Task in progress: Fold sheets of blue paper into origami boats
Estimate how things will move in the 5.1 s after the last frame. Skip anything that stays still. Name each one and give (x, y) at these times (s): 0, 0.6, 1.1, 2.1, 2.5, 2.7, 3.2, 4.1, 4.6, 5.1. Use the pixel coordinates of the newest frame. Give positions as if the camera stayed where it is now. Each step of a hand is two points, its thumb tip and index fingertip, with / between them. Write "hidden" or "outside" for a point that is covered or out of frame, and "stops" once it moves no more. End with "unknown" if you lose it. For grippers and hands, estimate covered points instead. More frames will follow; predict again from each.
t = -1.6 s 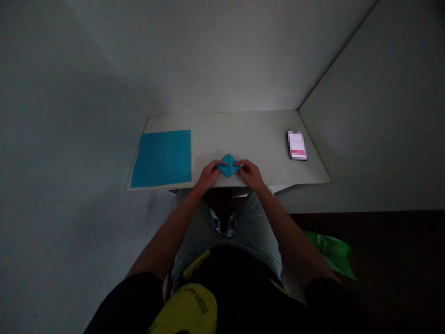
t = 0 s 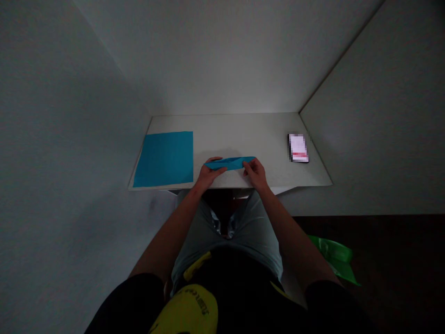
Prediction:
blue origami paper boat: (230, 163) (227, 167) (224, 169) (273, 131) (271, 120) stops
blue paper sheet: (166, 159) (166, 159) (166, 159) (166, 159) (166, 159) (166, 159) (166, 164) (207, 143) (237, 156) (230, 173)
left hand: (226, 167)/(219, 162) (207, 155)/(215, 170) (200, 155)/(214, 158) (208, 158)/(217, 161) (214, 159)/(218, 162) (200, 171)/(196, 164) (164, 189)/(168, 188) (213, 111)/(202, 120) (219, 160)/(217, 158) (212, 161)/(214, 161)
right hand: (243, 162)/(247, 166) (247, 160)/(245, 177) (238, 170)/(243, 168) (270, 144)/(266, 143) (253, 147)/(254, 134) (246, 161)/(246, 151) (245, 164)/(246, 157) (238, 156)/(230, 137) (251, 154)/(250, 151) (254, 159)/(252, 162)

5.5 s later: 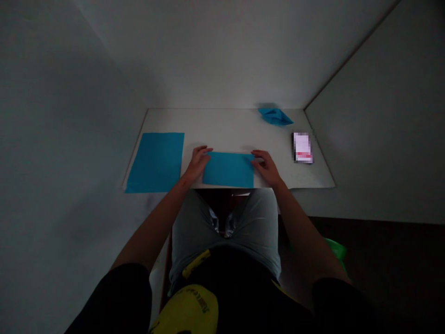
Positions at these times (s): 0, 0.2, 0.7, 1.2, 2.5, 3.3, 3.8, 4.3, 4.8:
left hand: (209, 156)/(212, 150) (219, 166)/(220, 155) (230, 177)/(225, 158) (230, 177)/(227, 159) (226, 170)/(226, 158) (223, 185)/(226, 177) (221, 176)/(227, 171) (214, 189)/(218, 175) (213, 163)/(212, 162)
right hand: (251, 161)/(249, 154) (246, 165)/(245, 155) (239, 167)/(248, 153) (247, 157)/(248, 152) (236, 175)/(230, 166) (234, 189)/(231, 174) (237, 172)/(232, 164) (241, 190)/(238, 173) (251, 166)/(251, 167)

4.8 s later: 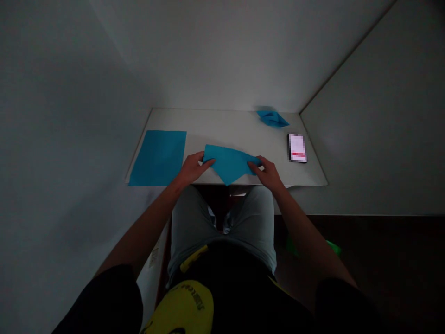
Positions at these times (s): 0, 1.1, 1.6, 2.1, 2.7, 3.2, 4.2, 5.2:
blue paper sheet: (230, 163) (230, 178) (229, 178) (231, 176) (228, 143) (229, 126) (229, 140) (227, 139)
left hand: (213, 160)/(213, 159) (214, 178)/(215, 171) (213, 174)/(211, 163) (214, 175)/(210, 170) (216, 145)/(209, 136) (216, 125)/(211, 120) (213, 134)/(214, 128) (215, 137)/(212, 132)
right hand: (249, 163)/(249, 165) (244, 188)/(240, 172) (248, 180)/(241, 174) (245, 175)/(246, 161) (244, 143)/(248, 146) (241, 123)/(245, 124) (241, 133)/(241, 131) (239, 138)/(240, 132)

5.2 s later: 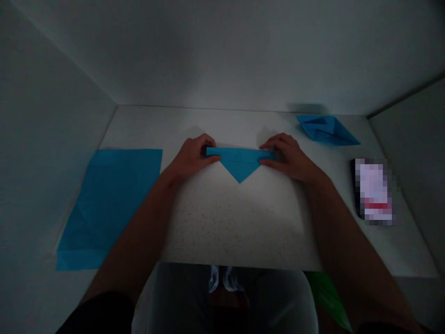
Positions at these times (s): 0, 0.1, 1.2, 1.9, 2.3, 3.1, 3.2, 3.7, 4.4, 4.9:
blue paper sheet: (239, 161) (237, 160) (243, 144) (247, 146) (247, 145) (246, 147) (246, 147) (245, 147) (248, 145) (249, 145)
left hand: (218, 158)/(214, 149) (219, 153)/(216, 145) (225, 162)/(225, 150) (226, 160)/(224, 151) (226, 161)/(224, 152) (225, 161)/(224, 155) (226, 163)/(225, 158) (227, 162)/(227, 157) (225, 159)/(230, 154) (241, 171)/(241, 143)
right hand: (259, 161)/(260, 150) (260, 158)/(263, 153) (267, 143)/(269, 133) (259, 150)/(270, 142) (262, 149)/(270, 143) (274, 146)/(272, 142) (273, 148)/(271, 146) (266, 161)/(267, 151) (266, 155)/(266, 145) (257, 155)/(273, 113)

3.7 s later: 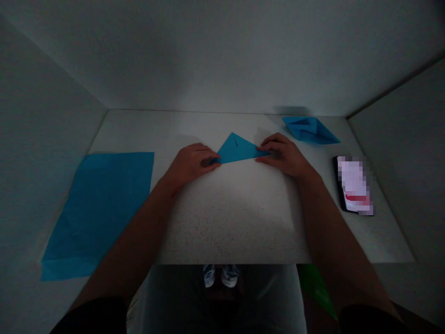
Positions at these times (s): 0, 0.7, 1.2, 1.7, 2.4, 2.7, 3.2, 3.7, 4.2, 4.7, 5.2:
blue paper sheet: (236, 148) (239, 146) (239, 146) (235, 150) (234, 156) (233, 154) (233, 151) (231, 155) (233, 153) (235, 158) (237, 159)
left hand: (219, 163)/(220, 159) (217, 160)/(222, 156) (232, 171)/(232, 145) (235, 175)/(234, 137) (236, 179)/(233, 136) (233, 176)/(233, 138) (231, 173)/(233, 139) (223, 158)/(228, 136) (216, 159)/(224, 151) (223, 160)/(224, 157) (222, 160)/(231, 145)
right hand: (256, 161)/(257, 152) (256, 156)/(256, 146) (247, 155)/(260, 115) (230, 171)/(236, 130) (231, 171)/(235, 128) (231, 168)/(232, 131) (232, 166)/(233, 137) (239, 158)/(234, 140) (252, 153)/(246, 150) (246, 161)/(245, 156) (247, 156)/(245, 145)

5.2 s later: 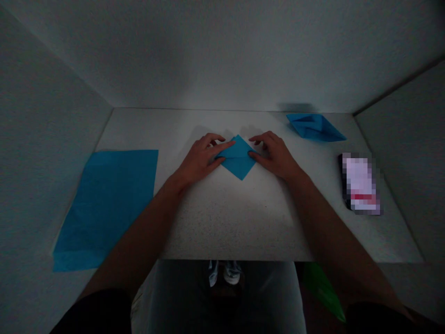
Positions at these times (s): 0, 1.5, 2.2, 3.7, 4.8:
blue paper sheet: (239, 157) (242, 153) (234, 149) (228, 155) (231, 155)
left hand: (224, 158)/(233, 143) (232, 166)/(231, 135) (228, 151)/(221, 156) (233, 157)/(232, 146) (236, 171)/(237, 136)
right hand: (249, 153)/(247, 143) (253, 141)/(257, 142) (249, 146)/(249, 140) (233, 174)/(230, 149) (233, 168)/(229, 142)

